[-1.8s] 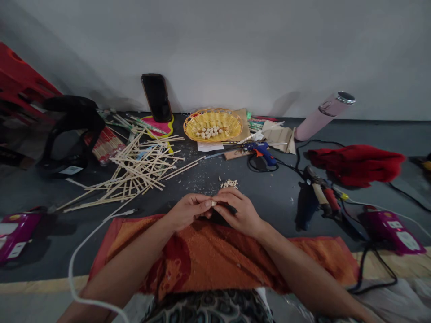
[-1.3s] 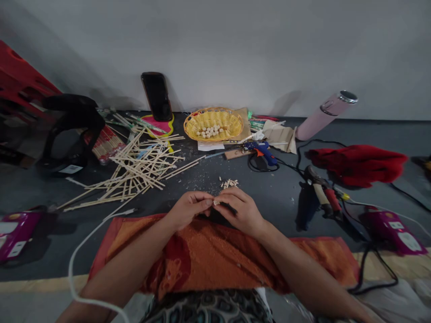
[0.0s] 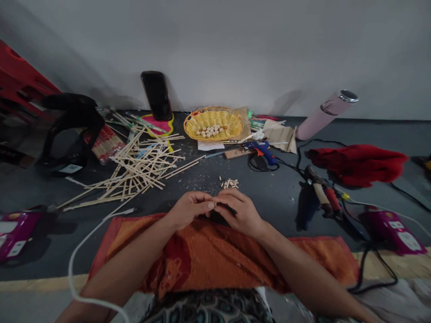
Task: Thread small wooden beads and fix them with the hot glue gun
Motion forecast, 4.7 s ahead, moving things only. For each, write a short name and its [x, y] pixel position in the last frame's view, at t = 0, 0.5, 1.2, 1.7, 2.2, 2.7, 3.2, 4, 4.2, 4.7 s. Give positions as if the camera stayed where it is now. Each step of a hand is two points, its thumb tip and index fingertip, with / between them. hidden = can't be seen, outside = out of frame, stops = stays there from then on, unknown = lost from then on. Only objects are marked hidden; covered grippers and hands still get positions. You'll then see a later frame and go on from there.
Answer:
right hand: [219, 208]/[213, 200] [220, 208]/[212, 199] [222, 205]/[214, 200] [232, 194]/[229, 203] [218, 214]/[211, 203] [217, 210]/[214, 204] stops

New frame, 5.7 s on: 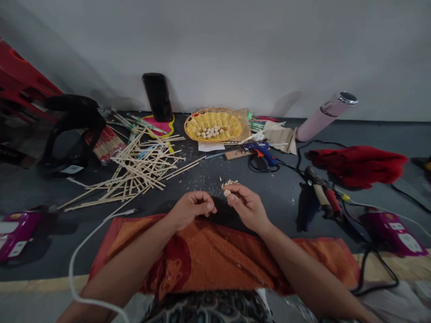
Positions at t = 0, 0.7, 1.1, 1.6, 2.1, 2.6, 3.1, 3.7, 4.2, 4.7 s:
small wooden bead cluster: [227, 193] [220, 201] [216, 206] [216, 204] [215, 204] [215, 206] [215, 205] [216, 209] stops
right hand: [230, 196]/[224, 190] [220, 206]/[218, 199] [222, 208]/[216, 198] [227, 199]/[224, 203] [221, 206]/[216, 204] [223, 204]/[218, 207] [231, 198]/[232, 209] [219, 212]/[213, 205] [218, 215]/[212, 207] [217, 212]/[212, 208]

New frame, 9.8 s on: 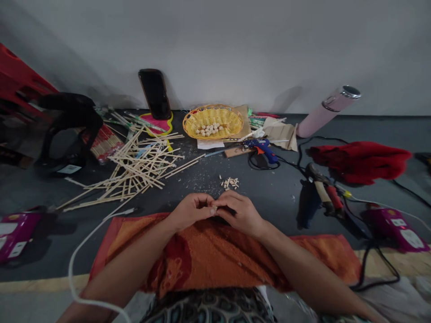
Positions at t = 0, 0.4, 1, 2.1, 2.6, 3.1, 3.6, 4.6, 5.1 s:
left hand: [217, 210]/[215, 211] [217, 211]/[214, 211] [217, 210]/[214, 211] [214, 209]/[213, 210] [214, 207]/[213, 208] [216, 206]/[218, 205] [217, 207]/[217, 202] [217, 207]/[217, 203] [215, 203]/[214, 205]
right hand: [217, 210]/[212, 206] [217, 210]/[211, 207] [216, 212]/[212, 206] [215, 210]/[210, 207] [219, 208]/[213, 202] [219, 207]/[218, 203] [223, 205]/[215, 198] [222, 202]/[219, 204] [222, 206]/[217, 199]

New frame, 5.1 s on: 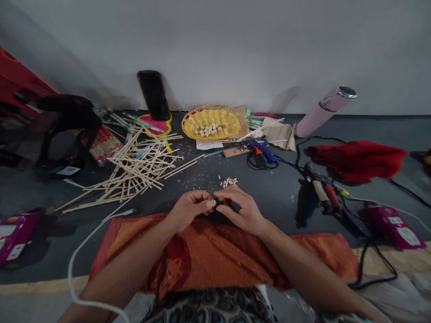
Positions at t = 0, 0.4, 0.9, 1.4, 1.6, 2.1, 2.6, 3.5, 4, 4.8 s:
left hand: [214, 203]/[213, 205] [216, 208]/[217, 208] [216, 208]/[215, 210] [214, 208]/[215, 208] [214, 208]/[215, 206] [215, 208]/[213, 210] [216, 207]/[215, 214] [215, 208]/[214, 209] [215, 207]/[214, 208] [213, 204]/[215, 204]
right hand: [221, 206]/[216, 200] [219, 209]/[213, 202] [217, 209]/[212, 205] [217, 212]/[215, 203] [219, 207]/[215, 202] [218, 210]/[212, 200] [217, 213]/[214, 208] [218, 211]/[213, 206] [220, 211]/[215, 204] [228, 198]/[228, 207]

